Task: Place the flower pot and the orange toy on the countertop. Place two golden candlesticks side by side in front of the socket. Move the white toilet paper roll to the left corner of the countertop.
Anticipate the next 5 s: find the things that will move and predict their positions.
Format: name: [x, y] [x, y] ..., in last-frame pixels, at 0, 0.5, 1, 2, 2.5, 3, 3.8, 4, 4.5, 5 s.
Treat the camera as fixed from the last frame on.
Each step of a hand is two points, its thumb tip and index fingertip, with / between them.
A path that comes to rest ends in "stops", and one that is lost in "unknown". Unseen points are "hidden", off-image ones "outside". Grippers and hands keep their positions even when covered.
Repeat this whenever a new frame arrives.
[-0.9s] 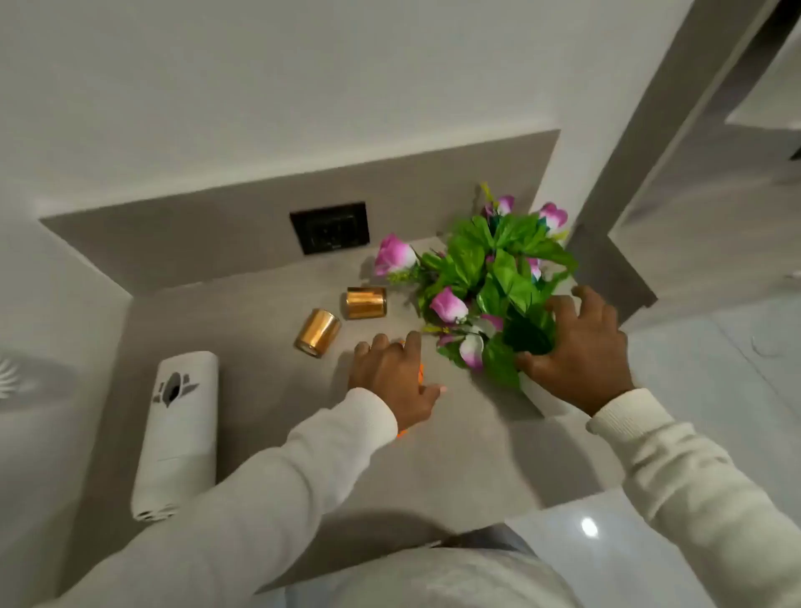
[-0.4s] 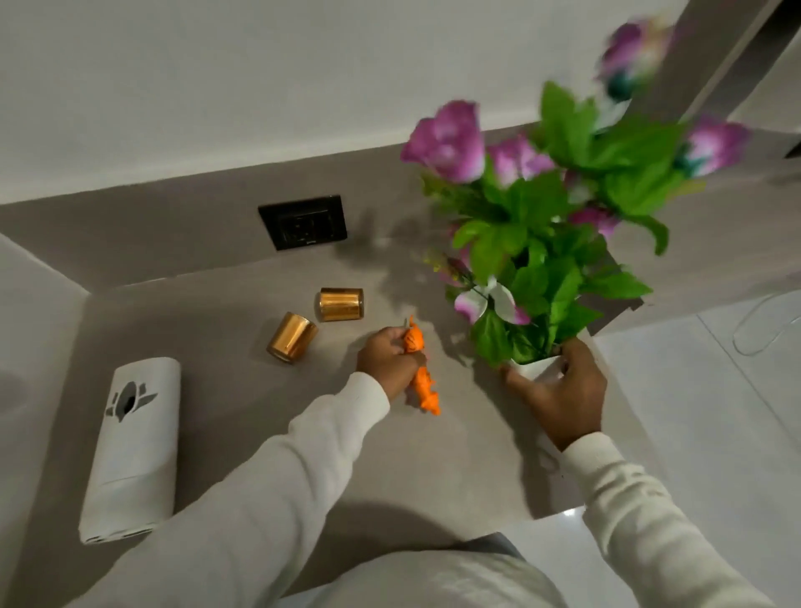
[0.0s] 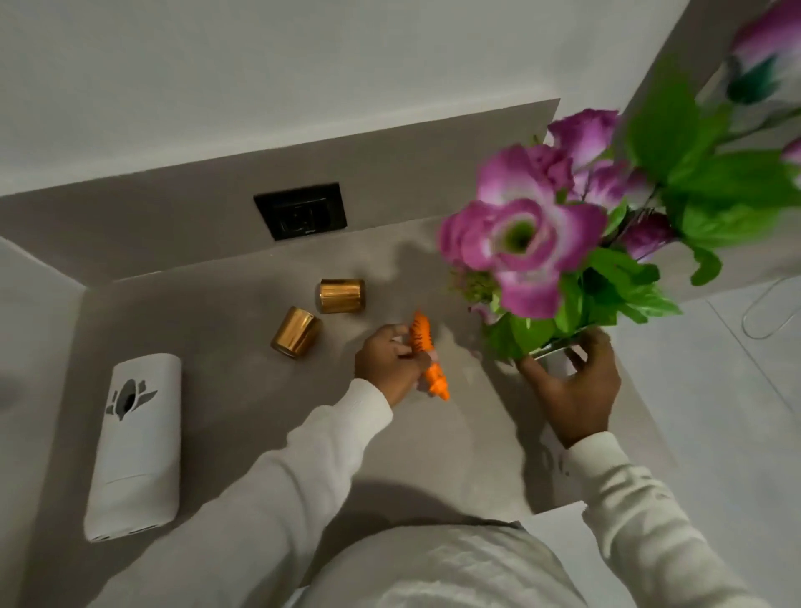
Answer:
white pot of pink flowers: [576, 244] [559, 169] [526, 156] stops
orange toy tiger: [429, 357] [441, 265] [436, 253] stops
golden candle holder: [295, 332] [295, 332] [296, 329] [297, 321] [280, 257] stops
golden candle holder: [340, 296] [340, 296] [340, 296] [354, 299] [350, 247] [348, 238] stops
white cylinder with gray flower emblem: [135, 445] [135, 445] [135, 445] [135, 445] [135, 445] [135, 445] [99, 372] [115, 367] [63, 276] [76, 282]
left hand: [436, 356]/[414, 332] [446, 265]/[438, 258] [346, 294]/[336, 274] [323, 337]/[287, 306] [302, 271]/[270, 244] [205, 342]/[162, 317] [153, 369]/[35, 377] [163, 385]/[80, 395] [114, 284]/[53, 308] [156, 313]/[124, 317]
right hand: [518, 355]/[564, 327] [507, 251]/[556, 226] [452, 262]/[473, 241] [334, 317]/[351, 283] [333, 263]/[353, 236] [275, 358]/[291, 323] [219, 415]/[215, 362] [213, 398]/[209, 347] [203, 375]/[196, 323] [224, 352]/[223, 316]

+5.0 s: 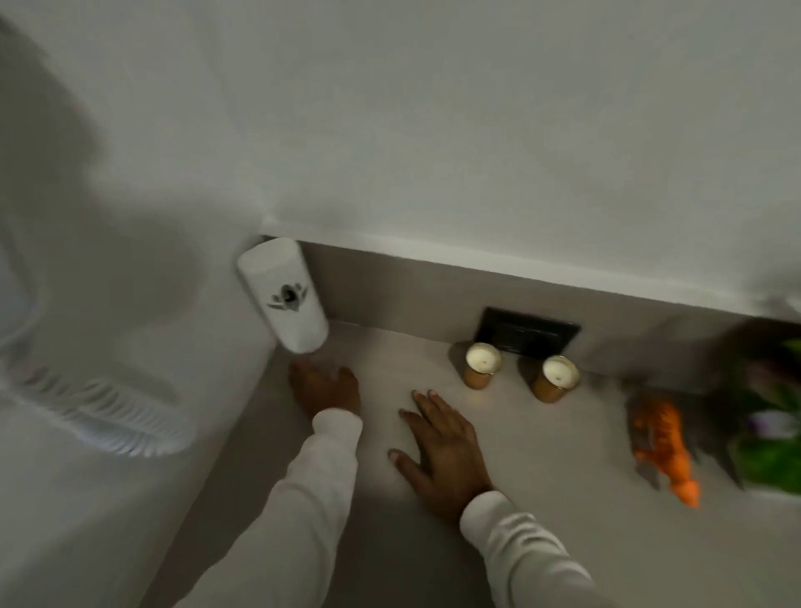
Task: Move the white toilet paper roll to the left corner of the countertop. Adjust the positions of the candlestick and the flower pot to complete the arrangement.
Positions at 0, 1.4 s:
white pot of pink flowers: [766, 420] outside
left hand: [344, 371]/[317, 361] [697, 505]/[688, 437]
right hand: [393, 448]/[401, 403] [761, 475]/outside

